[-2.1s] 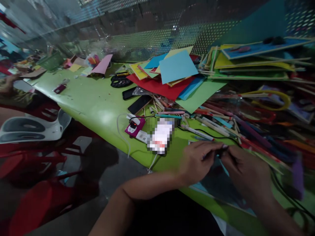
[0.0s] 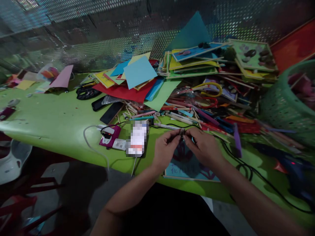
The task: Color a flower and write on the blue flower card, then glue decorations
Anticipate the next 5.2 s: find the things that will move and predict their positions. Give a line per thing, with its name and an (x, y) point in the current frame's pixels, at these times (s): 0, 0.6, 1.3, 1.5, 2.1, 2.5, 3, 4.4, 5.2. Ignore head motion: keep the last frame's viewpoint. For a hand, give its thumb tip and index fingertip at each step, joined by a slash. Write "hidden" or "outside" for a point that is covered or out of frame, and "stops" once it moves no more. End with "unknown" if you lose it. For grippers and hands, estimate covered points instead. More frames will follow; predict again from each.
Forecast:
right hand: (185, 136)/(186, 140) (190, 138)/(193, 145) (186, 135)/(188, 141) (189, 137)/(194, 145) (183, 135)/(188, 142) (185, 136)/(190, 143) (184, 136)/(187, 143) (184, 134)/(187, 141) (182, 137)/(182, 139)

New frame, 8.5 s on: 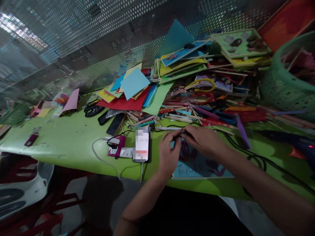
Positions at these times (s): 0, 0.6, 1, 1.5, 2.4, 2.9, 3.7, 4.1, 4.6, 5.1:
small dark grey pebble: (182, 132) (182, 134) (182, 135) (182, 135) (181, 134) (181, 134) (181, 133) (180, 134) (174, 133) (171, 132)
left hand: (179, 138)/(182, 131) (178, 139)/(182, 134) (179, 140)/(183, 135) (178, 139)/(182, 135) (178, 139)/(182, 135) (178, 139)/(182, 135) (178, 138)/(179, 133) (178, 138)/(179, 136) (176, 135)/(176, 134) (174, 135)/(173, 133)
right hand: (182, 136)/(186, 137) (185, 135)/(186, 138) (185, 136)/(185, 138) (183, 136)/(186, 138) (184, 136)/(186, 138) (184, 134)/(186, 139) (182, 135)/(186, 139) (184, 136)/(186, 140) (190, 129)/(191, 134) (203, 114)/(200, 115)

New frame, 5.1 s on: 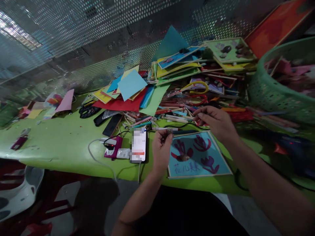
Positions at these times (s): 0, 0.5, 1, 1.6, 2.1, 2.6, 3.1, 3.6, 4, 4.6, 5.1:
small dark grey pebble: (168, 132) (169, 132) (170, 133) (179, 136) (178, 135) stops
left hand: (171, 135)/(170, 133) (172, 135)/(170, 134) (173, 135)/(171, 134) (178, 139)/(180, 137) (177, 139)/(178, 136) stops
right hand: (197, 115)/(195, 115) (197, 111)/(199, 117) (192, 119)/(193, 113) (181, 134)/(186, 141) (180, 135)/(185, 140) (180, 136)/(185, 140) (182, 135)/(188, 140) (181, 134)/(187, 140) (180, 134)/(186, 140) (179, 136)/(182, 140) (179, 136)/(182, 141)

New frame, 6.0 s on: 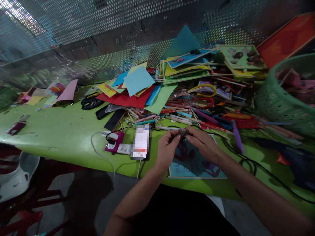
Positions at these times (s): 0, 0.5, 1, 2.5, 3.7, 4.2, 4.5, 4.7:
small dark grey pebble: (182, 132) (179, 131) (180, 133) (187, 129) (189, 133) stops
left hand: (181, 135)/(181, 133) (179, 134)/(179, 131) (180, 135)/(180, 132) (185, 131)/(187, 128) (185, 135)/(191, 132) (185, 134)/(189, 130) stops
right hand: (185, 136)/(189, 140) (197, 126)/(194, 129) (210, 121)/(216, 112) (186, 129)/(189, 131) (193, 132)/(199, 138) stops

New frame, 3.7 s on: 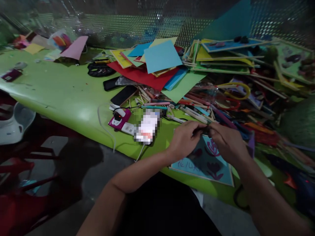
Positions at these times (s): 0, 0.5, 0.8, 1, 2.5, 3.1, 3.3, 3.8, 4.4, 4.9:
small dark grey pebble: (205, 130) (205, 128) (205, 129) (206, 128) (205, 125) (204, 124) (205, 123) (201, 126) stops
left hand: (200, 131)/(209, 129) (201, 130)/(206, 127) (201, 129)/(205, 127) (201, 130)/(205, 127) (204, 128)/(204, 126) (202, 126)/(204, 124) (204, 125)/(207, 121) (199, 126)/(202, 126) stops
right hand: (209, 131)/(214, 138) (211, 129)/(214, 138) (209, 129)/(212, 137) (209, 128)/(214, 137) (206, 126)/(207, 132) (207, 127)/(207, 124) (208, 127)/(205, 124) (204, 129)/(203, 129) stops

